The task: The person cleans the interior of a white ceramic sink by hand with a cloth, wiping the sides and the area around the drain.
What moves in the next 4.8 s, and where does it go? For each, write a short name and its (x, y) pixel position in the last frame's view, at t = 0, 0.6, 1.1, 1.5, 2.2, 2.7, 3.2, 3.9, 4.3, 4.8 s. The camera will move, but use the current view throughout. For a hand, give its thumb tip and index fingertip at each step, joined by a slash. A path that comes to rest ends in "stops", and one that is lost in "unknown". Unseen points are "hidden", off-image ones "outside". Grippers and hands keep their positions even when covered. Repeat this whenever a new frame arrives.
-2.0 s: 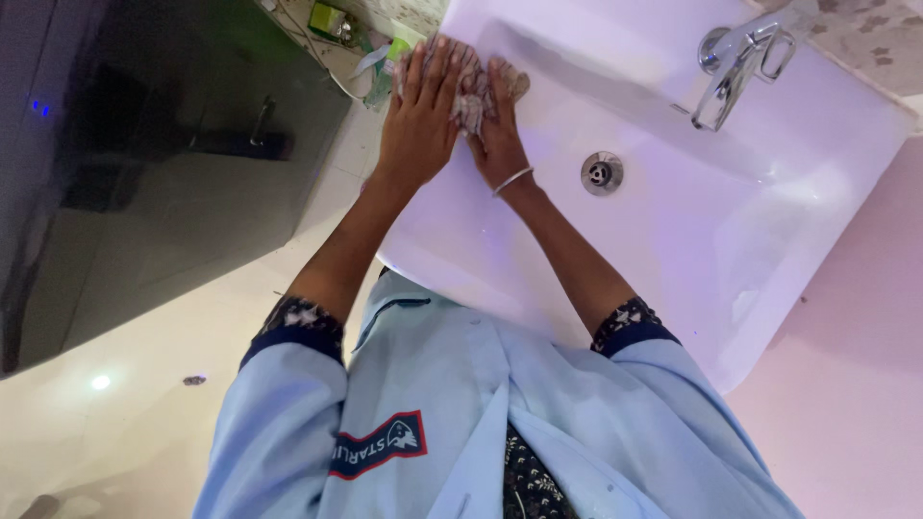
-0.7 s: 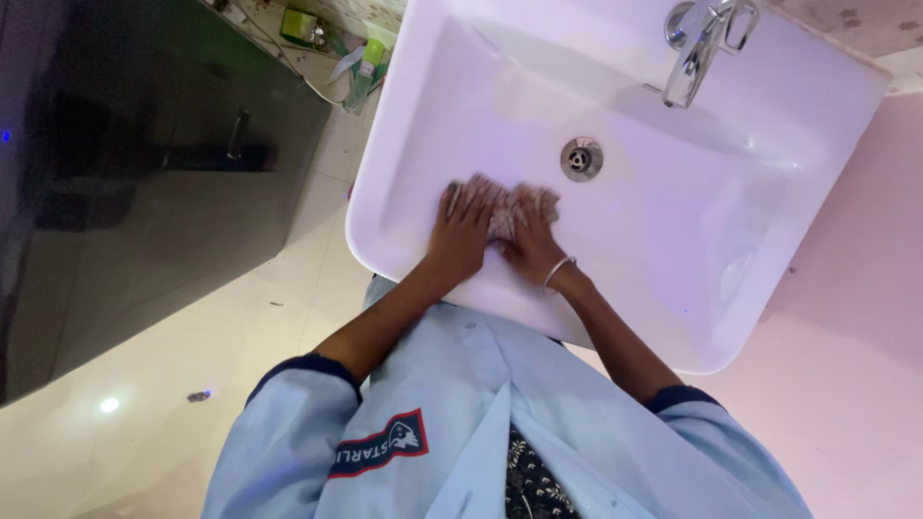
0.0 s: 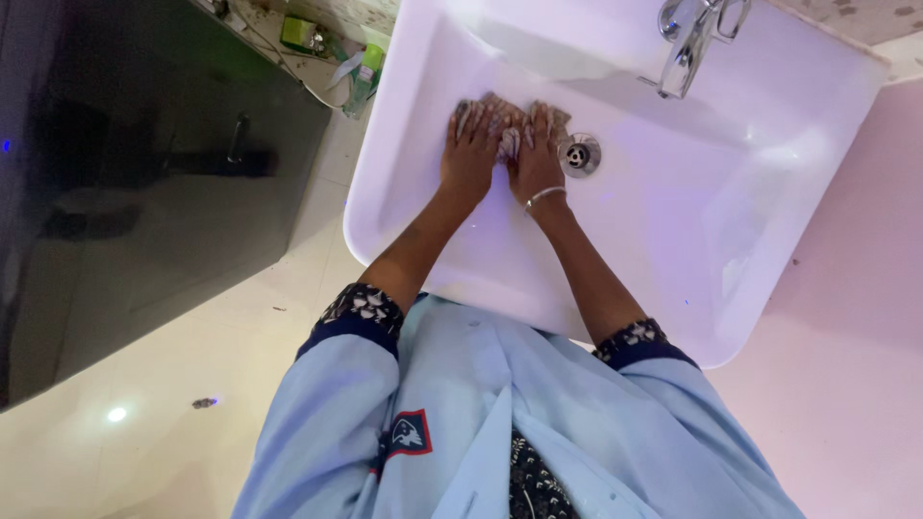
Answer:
checked cleaning cloth: (509, 127) (453, 86) (469, 232) (498, 120) (426, 118) (504, 224) (470, 98) (423, 127) (522, 199) (462, 113)
left hand: (488, 158)/(497, 120) (422, 124)/(438, 78) (445, 251)/(460, 220) (480, 155)/(485, 116) (408, 153)/(406, 106) (488, 248)/(494, 216) (452, 135)/(460, 92) (405, 164)/(408, 121) (508, 220)/(509, 184) (443, 143)/(452, 100)
right hand: (507, 161)/(517, 113) (454, 128)/(462, 69) (480, 261)/(473, 224) (504, 156)/(507, 113) (439, 149)/(423, 100) (513, 251)/(512, 218) (475, 135)/(476, 84) (426, 162)/(422, 108) (521, 227)/(526, 184) (454, 157)/(468, 103)

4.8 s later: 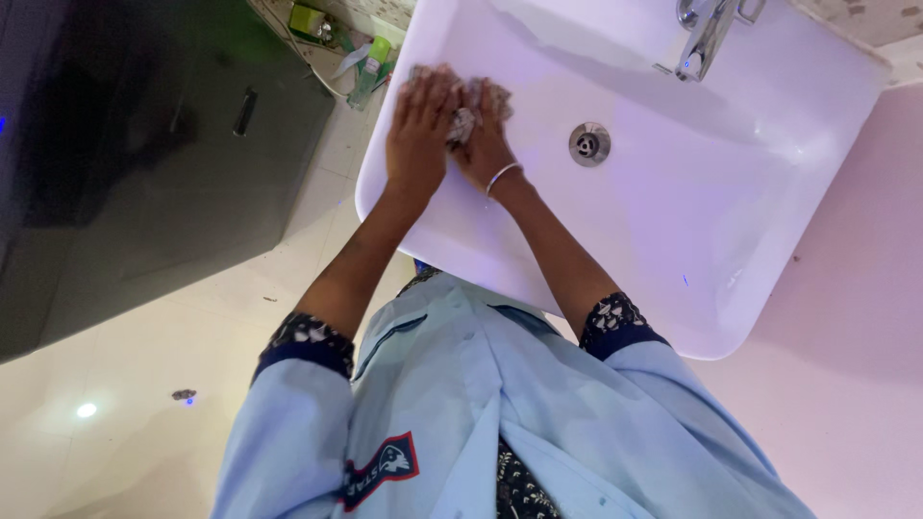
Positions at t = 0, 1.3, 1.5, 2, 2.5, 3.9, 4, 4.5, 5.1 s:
checked cleaning cloth: (460, 107) (475, 225) (407, 175) (515, 140) (422, 153) (529, 250) (496, 238) (569, 178) (576, 131)
left hand: (440, 138)/(450, 93) (464, 249)/(460, 214) (397, 211)/(390, 162) (498, 169)/(504, 134) (410, 192)/(408, 145) (517, 265)/(515, 243) (488, 262)/(484, 234) (551, 210)/(555, 172) (554, 166)/(560, 128)
right hand: (452, 152)/(467, 96) (480, 254)/(482, 207) (424, 208)/(411, 160) (518, 174)/(524, 128) (419, 188)/(431, 125) (535, 273)/(544, 250) (503, 263)/(509, 234) (571, 208)/(583, 171) (579, 162)/(594, 125)

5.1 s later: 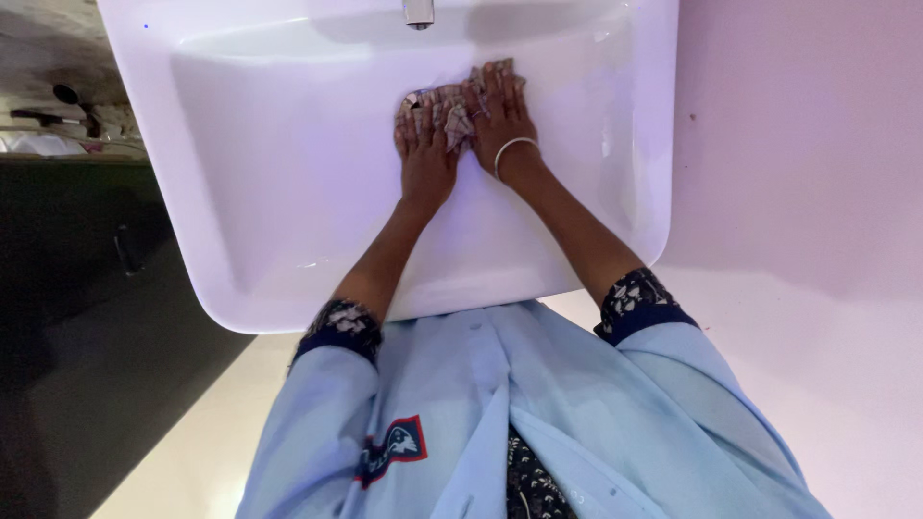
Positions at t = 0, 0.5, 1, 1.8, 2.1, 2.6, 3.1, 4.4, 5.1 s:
checked cleaning cloth: (457, 110) (481, 231) (517, 100) (492, 113) (504, 230) (525, 105) (444, 212) (354, 132) (266, 152)
left hand: (456, 153)/(442, 115) (473, 260)/(467, 225) (509, 150)/(495, 117) (480, 161)/(477, 126) (494, 256)/(489, 233) (517, 157)/(509, 131) (446, 234)/(439, 215) (363, 169)/(338, 127) (272, 183)/(235, 138)
right hand: (474, 137)/(470, 96) (490, 259)/(490, 221) (528, 134)/(528, 89) (507, 139)/(496, 105) (508, 256)/(527, 242) (545, 136)/(540, 117) (457, 239)/(460, 201) (378, 167)/(347, 114) (299, 182)/(262, 121)

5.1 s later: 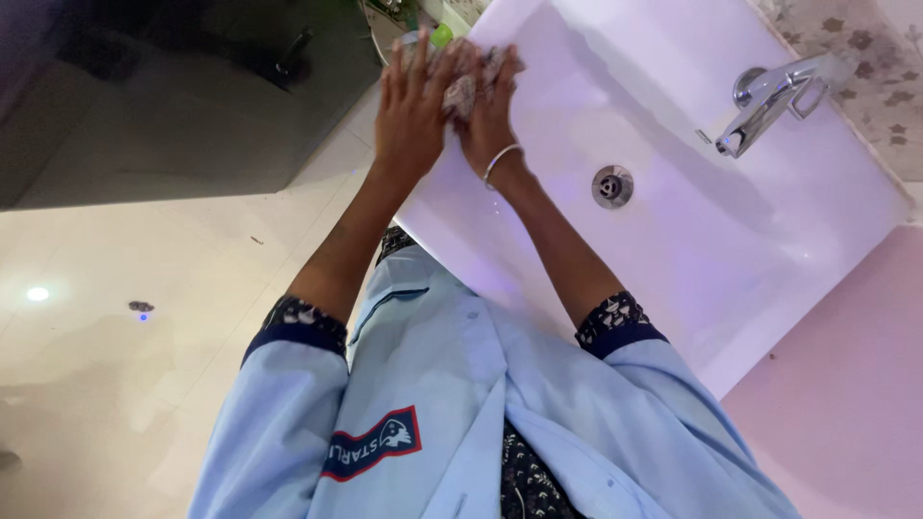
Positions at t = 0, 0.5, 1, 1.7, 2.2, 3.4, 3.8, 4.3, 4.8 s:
checked cleaning cloth: (461, 82) (476, 225) (533, 73) (483, 67) (485, 231) (461, 106) (540, 167) (458, 113) (506, 210)
left hand: (442, 107)/(455, 54) (464, 247)/(465, 208) (510, 109)/(529, 66) (453, 107)/(463, 53) (471, 261)/(474, 222) (435, 132)/(443, 72) (518, 185)/(534, 146) (433, 134)/(445, 79) (491, 234)/(501, 196)
right hand: (458, 122)/(482, 59) (478, 255)/(483, 211) (532, 121)/(543, 73) (477, 112)/(490, 50) (483, 269)/(486, 225) (453, 143)/(465, 79) (527, 197)/(552, 153) (453, 147)/(466, 84) (501, 241)/(515, 199)

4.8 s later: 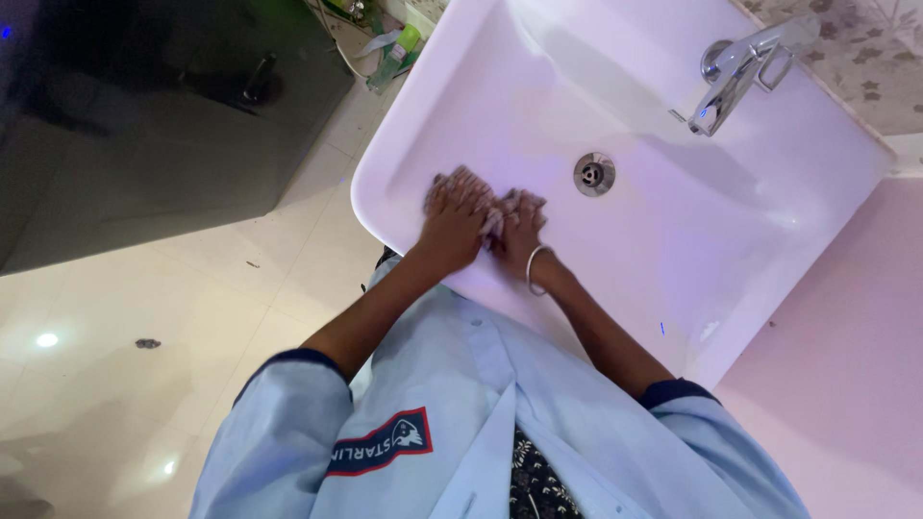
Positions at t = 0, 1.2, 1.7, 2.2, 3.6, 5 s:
checked cleaning cloth: (490, 208) (413, 152) (523, 193) (448, 119) (522, 252) (578, 172)
left hand: (478, 232)/(484, 194) (404, 180)/(393, 126) (512, 217)/(518, 177) (427, 145)/(446, 103) (513, 268)/(518, 234) (562, 202)/(573, 164)
right hand: (489, 239)/(499, 195) (410, 180)/(417, 120) (515, 223)/(531, 177) (448, 151)/(454, 88) (517, 276)/(519, 238) (564, 201)/(596, 157)

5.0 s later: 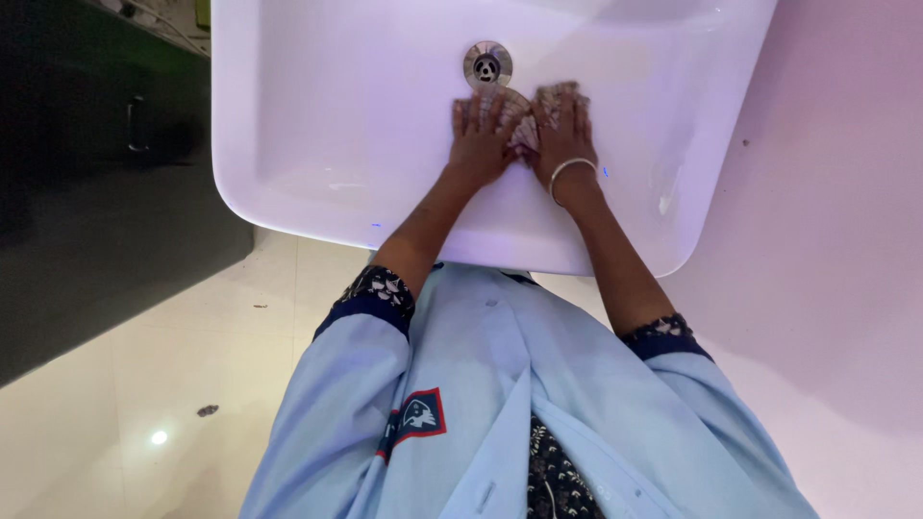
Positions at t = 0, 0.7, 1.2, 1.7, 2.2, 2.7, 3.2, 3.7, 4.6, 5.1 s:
checked cleaning cloth: (522, 118) (422, 121) (455, 214) (456, 118) (364, 159) (472, 149) (364, 79) (443, 192) (447, 228) (423, 92)
left hand: (518, 155)/(517, 111) (424, 151)/(416, 107) (450, 235)/(446, 195) (447, 150)/(442, 104) (361, 191)/(345, 143) (463, 172)/(459, 130) (354, 118)/(336, 58) (440, 217)/(428, 183) (442, 255)/(434, 217) (410, 119)/(408, 66)
right hand: (515, 154)/(534, 96) (427, 155)/(426, 99) (466, 237)/(462, 190) (458, 153)/(454, 100) (382, 192)/(363, 134) (471, 177)/(472, 122) (373, 121)/(346, 54) (453, 226)/(443, 177) (449, 257)/(444, 203) (420, 128)/(426, 61)

